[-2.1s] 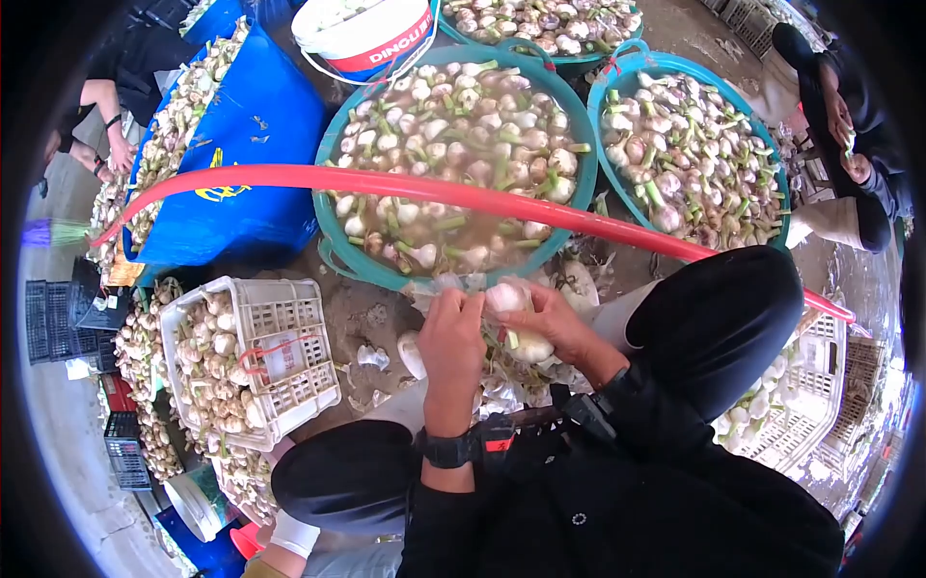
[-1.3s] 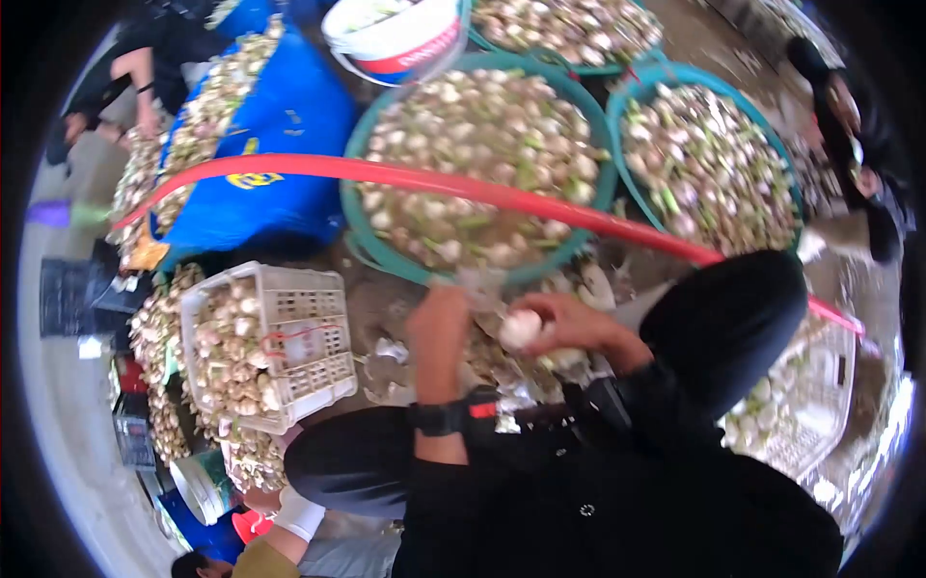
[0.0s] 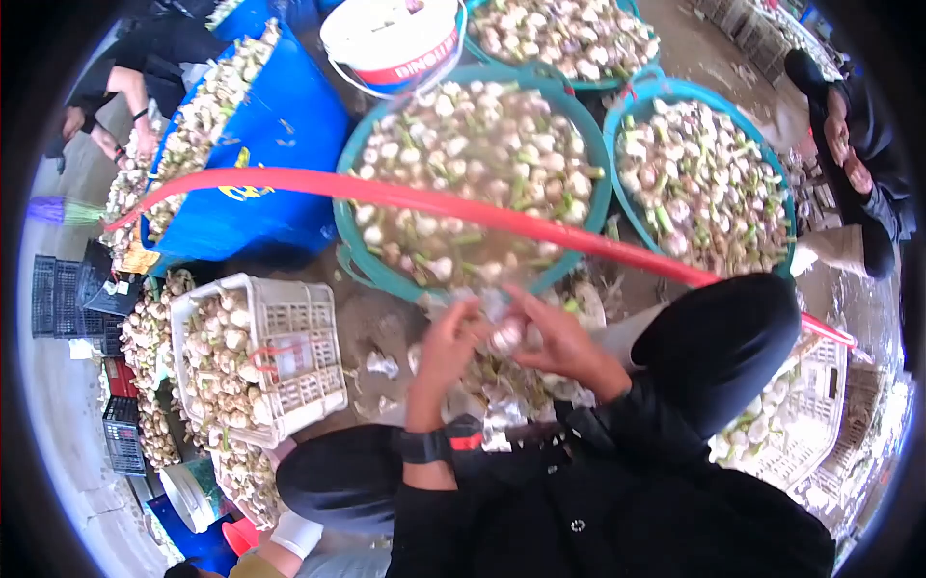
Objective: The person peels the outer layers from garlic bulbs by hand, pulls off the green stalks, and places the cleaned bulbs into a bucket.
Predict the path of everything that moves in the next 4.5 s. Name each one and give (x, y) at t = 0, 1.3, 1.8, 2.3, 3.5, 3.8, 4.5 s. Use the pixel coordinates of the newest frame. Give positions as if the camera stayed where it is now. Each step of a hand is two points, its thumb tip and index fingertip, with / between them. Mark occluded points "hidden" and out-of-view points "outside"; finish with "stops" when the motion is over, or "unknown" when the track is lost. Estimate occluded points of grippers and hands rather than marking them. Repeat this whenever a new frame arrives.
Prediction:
white garlic bulb with green stalk: hidden (548, 311) (539, 318) (528, 319) hidden hidden hidden
left hand: (477, 327)/(474, 322) (322, 161)/(309, 154) (436, 229)/(421, 217) (381, 203)/(380, 204) (504, 281)/(508, 282) (505, 295)/(506, 295) (502, 278)/(504, 297)
right hand: (518, 356)/(512, 282) (552, 286)/(540, 280) (535, 301)/(529, 278) (522, 299)/(519, 289) (524, 308)/(526, 274) (524, 316)/(523, 285) (523, 301)/(525, 266)

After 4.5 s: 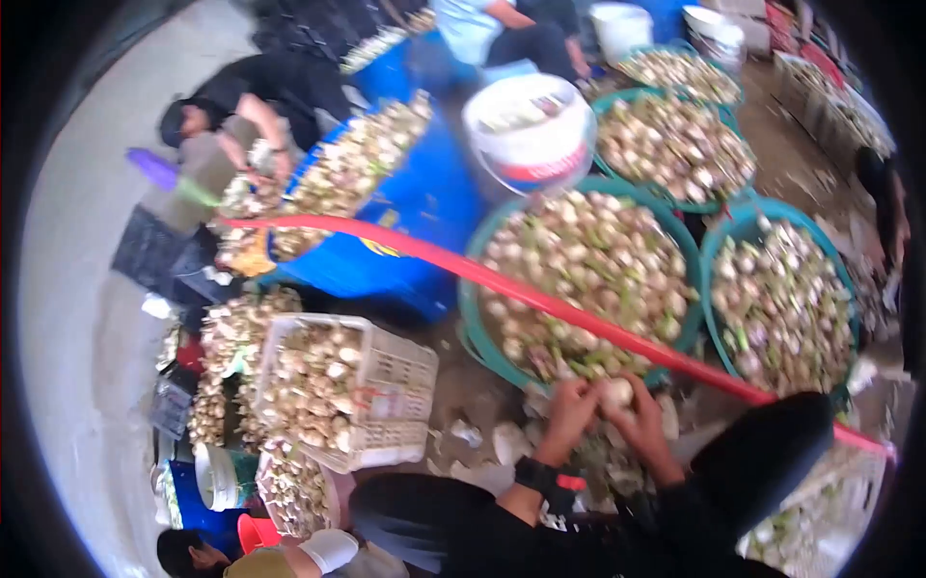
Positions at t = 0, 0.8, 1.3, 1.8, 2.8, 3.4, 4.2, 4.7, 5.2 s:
white garlic bulb with green stalk: hidden (629, 438) (622, 443) (627, 453) (626, 417) hidden hidden hidden hidden
white garlic bulb with short stalk: (616, 392) (620, 399) (611, 407) (607, 425) hidden hidden hidden hidden hidden
garlic bulb with thick green stalk: hidden hidden hidden hidden hidden hidden (531, 339) (604, 390) (607, 397)
left hand: (602, 381)/(600, 397) (593, 383)/(597, 384) (599, 405)/(601, 389) (601, 394)/(600, 392) (564, 187)/(531, 131) (509, 331)/(507, 326) (524, 313)/(526, 314) (587, 392)/(588, 393) (587, 396)/(590, 387)
right hand: (616, 403)/(623, 374) (629, 393)/(609, 397) (627, 395)/(605, 406) (620, 409)/(602, 422) (646, 381)/(619, 384) unknown

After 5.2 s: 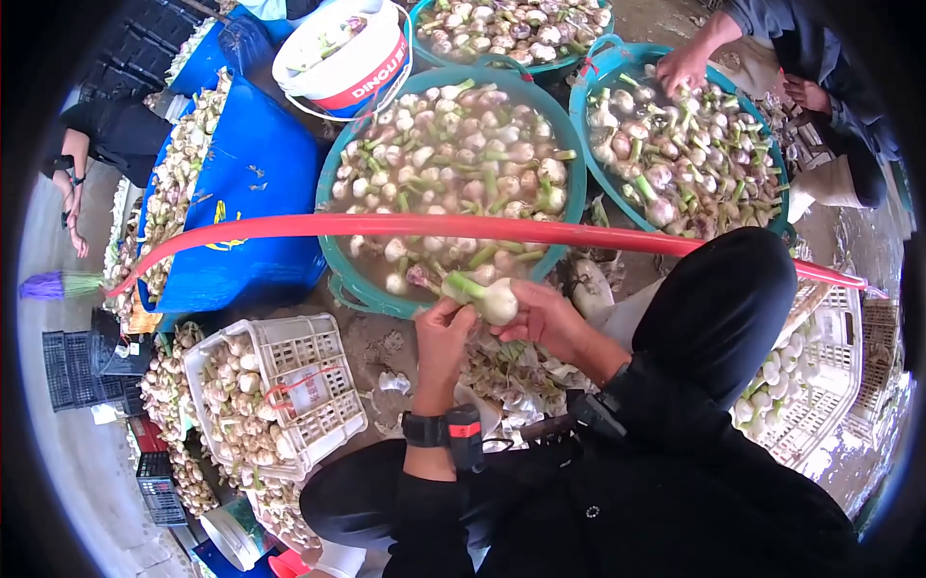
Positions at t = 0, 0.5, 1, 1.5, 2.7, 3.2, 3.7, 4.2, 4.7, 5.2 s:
garlic bulb with thick green stalk: (496, 302) (503, 319) (522, 302) (514, 311) (507, 350) (500, 341) (756, 186) hidden hidden hidden
left hand: (473, 308)/(475, 296) (476, 309)/(478, 296) (475, 353)/(471, 331) (489, 323)/(492, 314) (462, 310)/(456, 311) (462, 344)/(447, 324) (391, 251)/(390, 233) (426, 263)/(410, 250) (473, 308)/(456, 287) (459, 305)/(467, 295)
right hand: (512, 294)/(495, 286) (502, 297)/(483, 313) (529, 276)/(511, 305) (516, 299)/(508, 308) (508, 324)/(497, 350) (493, 364)/(486, 328) (697, 177)/(693, 151) (816, 230)/(816, 207) (490, 278)/(467, 284) (477, 323)/(475, 277)

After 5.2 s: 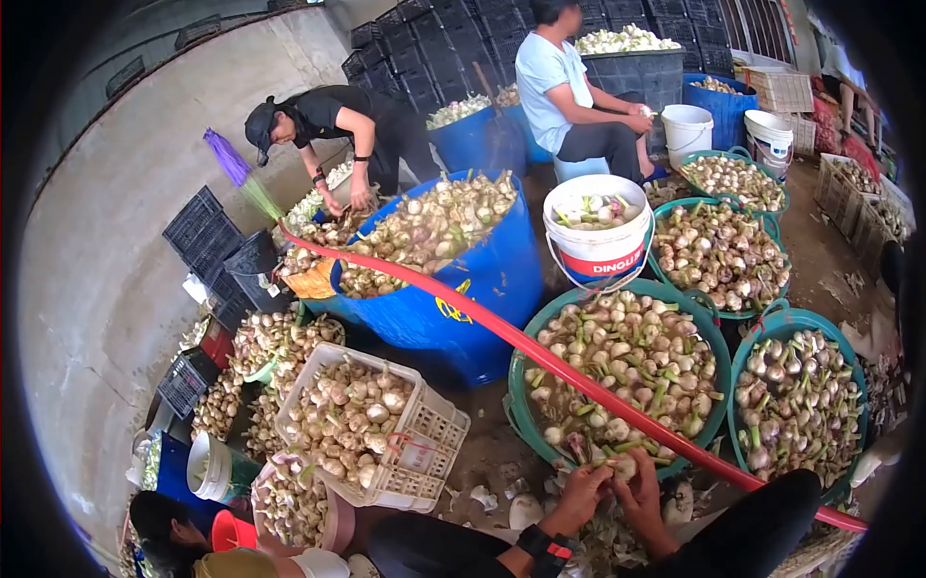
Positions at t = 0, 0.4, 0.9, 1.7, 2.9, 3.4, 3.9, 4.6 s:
garlic bulb with green stalk: (622, 467) (622, 471) (627, 477) (629, 473) (624, 492) (631, 489) (623, 500) (620, 506)
left hand: (608, 468)/(615, 465) (606, 473)/(610, 471) (615, 472)/(610, 470) (614, 480)/(622, 460) (595, 463)/(593, 464) (610, 493)/(617, 485) (601, 488)/(606, 483) (603, 506)/(614, 496)
right hand: (618, 484)/(633, 454) (625, 478)/(627, 457) (648, 466)/(626, 463) (644, 471)/(627, 470) (639, 482)/(622, 480) (633, 488)/(626, 487) (627, 508)/(617, 499) (619, 516)/(617, 509)

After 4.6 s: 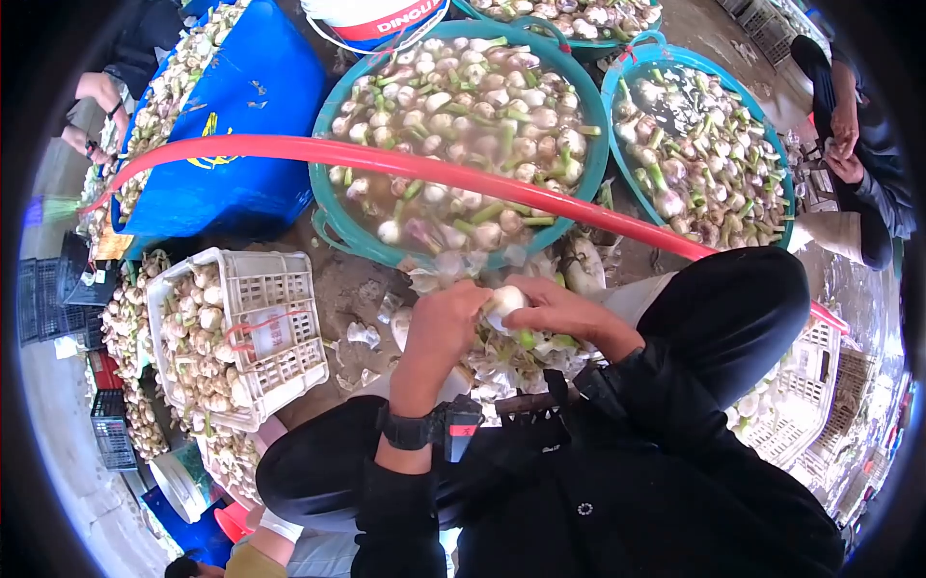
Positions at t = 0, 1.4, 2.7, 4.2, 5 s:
garlic bulb with green stalk: (505, 306) (512, 302) (507, 306) (525, 308) hidden
pale garlic bulb with green stalk: hidden hidden hidden (462, 252) (502, 295)
left hand: (480, 312)/(490, 294) (482, 310)/(489, 302) (486, 308)/(492, 296) (455, 237)/(449, 226) (486, 284)/(489, 294)
right hand: (508, 322)/(504, 310) (507, 325)/(505, 307) (511, 328)/(514, 292) (507, 281)/(497, 268) (498, 317)/(503, 276)

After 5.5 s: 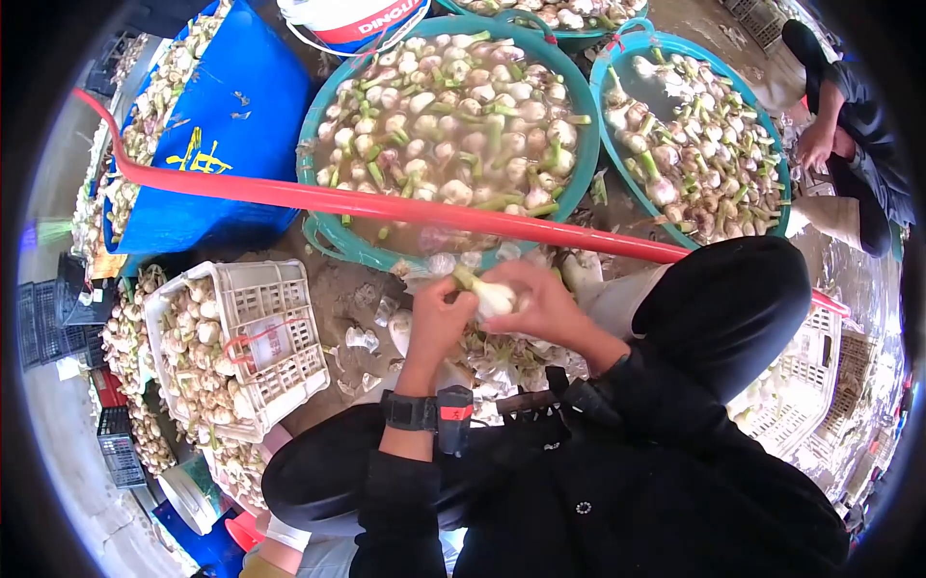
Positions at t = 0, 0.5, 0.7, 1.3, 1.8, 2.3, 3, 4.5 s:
garlic bulb with green stalk: hidden (524, 321) (521, 330) (518, 331) hidden hidden (540, 333) (582, 306)
pale garlic bulb with green stalk: (492, 298) (486, 282) (487, 298) (476, 284) (497, 298) (498, 301) (499, 305) (551, 262)
left hand: (469, 294)/(478, 284) (463, 277)/(461, 270) (469, 276)/(468, 268) (440, 269)/(441, 263) (428, 268)/(439, 262) (488, 311)/(487, 313) (494, 325)/(478, 314) (435, 156)/(434, 142)
right hand: (493, 318)/(491, 278) (512, 265)/(486, 278) (503, 281)/(486, 284) (488, 302)/(481, 266) (501, 332)/(479, 295) (500, 322)/(484, 283) (525, 292)/(500, 269) (605, 310)/(534, 256)

